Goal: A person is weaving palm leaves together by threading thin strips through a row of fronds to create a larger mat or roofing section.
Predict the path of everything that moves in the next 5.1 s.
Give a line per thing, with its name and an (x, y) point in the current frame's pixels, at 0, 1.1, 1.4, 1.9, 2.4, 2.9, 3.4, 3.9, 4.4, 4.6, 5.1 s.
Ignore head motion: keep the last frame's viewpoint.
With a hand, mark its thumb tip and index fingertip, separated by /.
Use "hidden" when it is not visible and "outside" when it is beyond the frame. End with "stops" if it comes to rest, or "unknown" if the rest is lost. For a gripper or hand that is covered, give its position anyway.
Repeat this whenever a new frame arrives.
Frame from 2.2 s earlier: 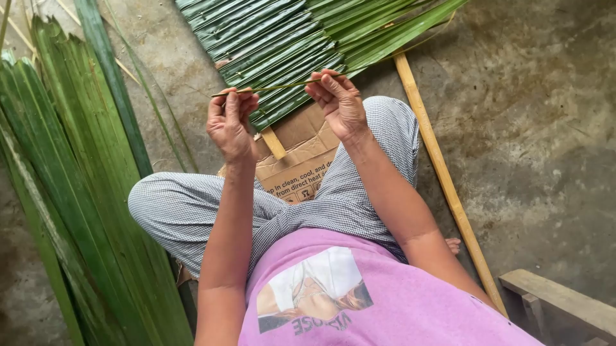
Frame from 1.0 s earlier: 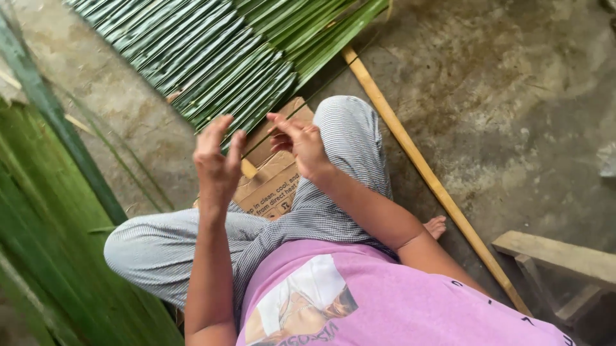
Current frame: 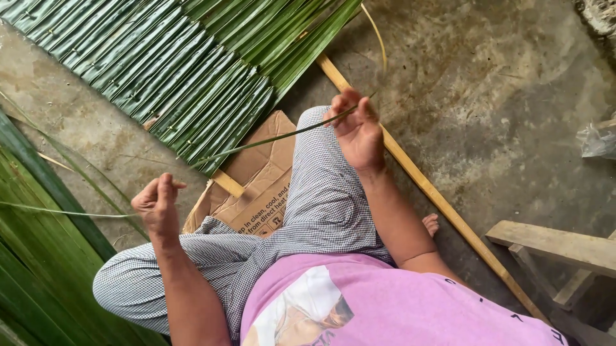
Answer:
thin green binding strip: (279, 137) (300, 184) (300, 184) (319, 173) (311, 159) (305, 134) (307, 132) (300, 134) stops
left hand: (167, 175)/(182, 191) (293, 199)/(285, 180) (265, 199)/(267, 197) (257, 188)/(255, 192) (274, 185)/(274, 169) (278, 153)/(280, 149) (265, 159)/(268, 154) (258, 161)/(261, 157) (258, 162)/(260, 158) (254, 166)/(257, 162) (246, 168)/(248, 164)
right hand: (369, 99)/(348, 86) (289, 184)/(274, 165) (350, 177)/(302, 128) (419, 150)/(425, 110) (372, 123)/(364, 98) (369, 106)/(351, 92) (346, 113)/(355, 97) (359, 106)/(349, 99) (356, 109)/(349, 103) (367, 100)/(352, 96) (372, 105)/(349, 96)

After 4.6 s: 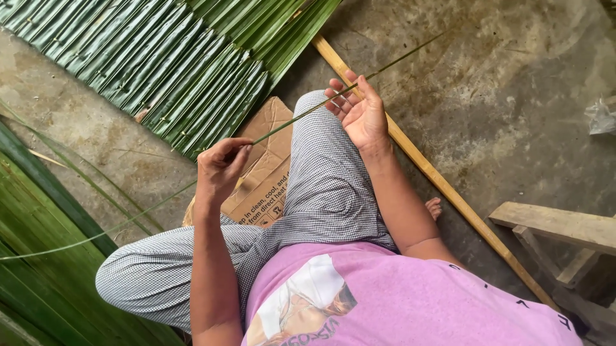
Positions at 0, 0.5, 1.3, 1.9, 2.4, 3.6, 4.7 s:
thin green binding strip: (296, 118) (295, 119) (375, 84) (301, 114) (363, 81) hidden (187, 167)
left hand: (250, 149)/(253, 145) (242, 152)/(244, 147) (219, 159)/(202, 140) (249, 129)/(249, 123) (174, 158)/(166, 149) (269, 187)/(278, 189) (186, 171)/(198, 163)
right hand: (365, 76)/(349, 72) (370, 80)/(346, 73) (421, 69)/(396, 66) (274, 121)/(263, 112) (344, 78)/(332, 70) (113, 55)/(97, 53) unknown

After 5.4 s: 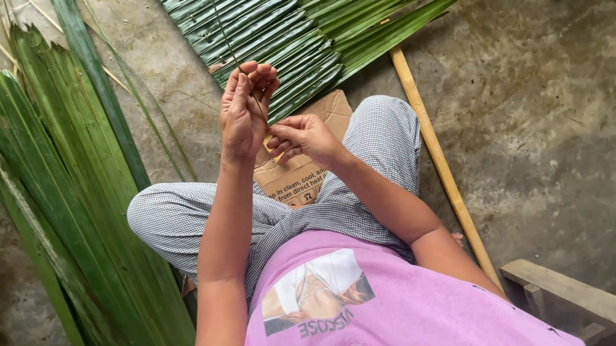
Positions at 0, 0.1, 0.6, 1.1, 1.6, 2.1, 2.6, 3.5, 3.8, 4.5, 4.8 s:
thin green binding strip: (239, 67) (235, 64) (240, 77) (193, 95) (194, 85) (222, 80) (219, 78) (211, 71) (203, 64) (217, 63) (215, 59)
left hand: (241, 77)/(251, 66) (241, 81)/(252, 68) (260, 115)/(257, 106) (228, 106)/(223, 104) (231, 98)/(228, 95) (228, 86)/(226, 83) (227, 87)/(226, 86) (223, 84)/(224, 83) (222, 83)/(223, 83) (227, 83)/(230, 85) (232, 78)/(232, 80)
right hand: (277, 128)/(271, 133) (271, 131)/(270, 134) (269, 132)/(270, 131) (278, 129)/(282, 134) (279, 120)/(281, 128) (284, 89)/(266, 107) (273, 94)/(256, 99) (267, 96)/(254, 99) stops

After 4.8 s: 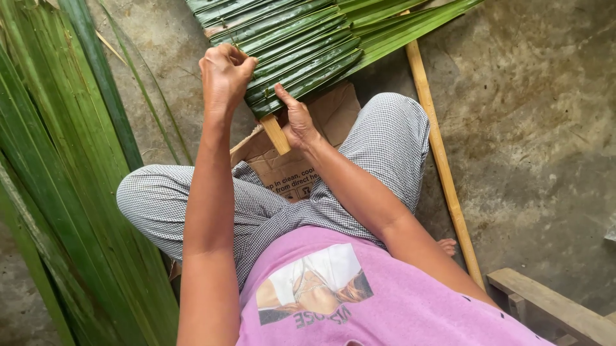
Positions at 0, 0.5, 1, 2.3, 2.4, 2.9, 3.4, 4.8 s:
thin green binding strip: (231, 40) (230, 39) (238, 44) (228, 97) (224, 95) (270, 75) (270, 73) (252, 86)
left hand: (247, 62)/(246, 64) (251, 59)/(245, 62) (201, 73)/(203, 61) (238, 102)/(239, 95) (238, 100)/(238, 96) (265, 93)/(262, 100) (267, 111)/(258, 102) (261, 100)/(260, 103)
right hand: (278, 87)/(267, 86) (276, 87)/(269, 87) (277, 81)/(270, 83) (274, 70)/(272, 77) (275, 70)/(273, 76) (272, 72)/(272, 79) (269, 75)/(273, 83) (263, 94)/(270, 103)

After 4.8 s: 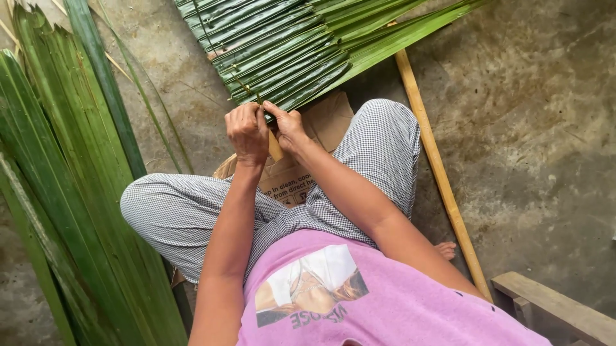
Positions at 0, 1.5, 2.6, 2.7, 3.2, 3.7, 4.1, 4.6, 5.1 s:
thin green binding strip: (252, 93) hidden (244, 73) (245, 72) (254, 73) (255, 71) (258, 78) (249, 82) (272, 96)
right hand: (263, 101)/(270, 109) (280, 97)/(274, 111) (275, 95)/(277, 114) (275, 95)/(277, 114) (275, 98)/(285, 115) (273, 97)/(279, 110) (273, 94)/(280, 109) (269, 99)/(276, 111) (267, 101)/(276, 116)

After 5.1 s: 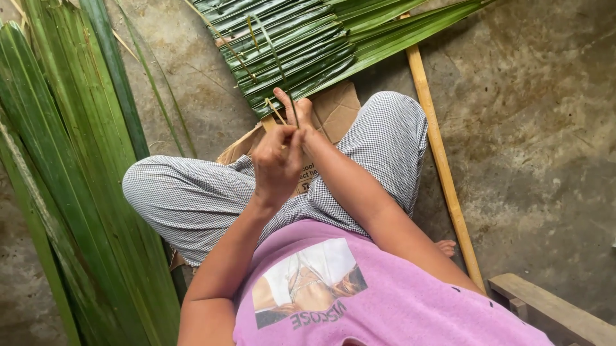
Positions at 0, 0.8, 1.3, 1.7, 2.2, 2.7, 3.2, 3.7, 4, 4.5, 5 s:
thin green binding strip: (285, 82) (278, 63) (300, 64) (295, 140) (258, 82) (339, 83) (307, 86) (174, 147) (156, 302) (436, 204) (295, 89)
left hand: (298, 130)/(299, 134) (279, 114)/(280, 112) (281, 137)/(292, 116) (285, 127)/(290, 116) (300, 143)/(315, 135) (278, 119)/(280, 110) (300, 135)/(302, 144) (212, 108)/(250, 99) (267, 127)/(272, 115) (281, 119)/(281, 113) (290, 122)/(284, 132)

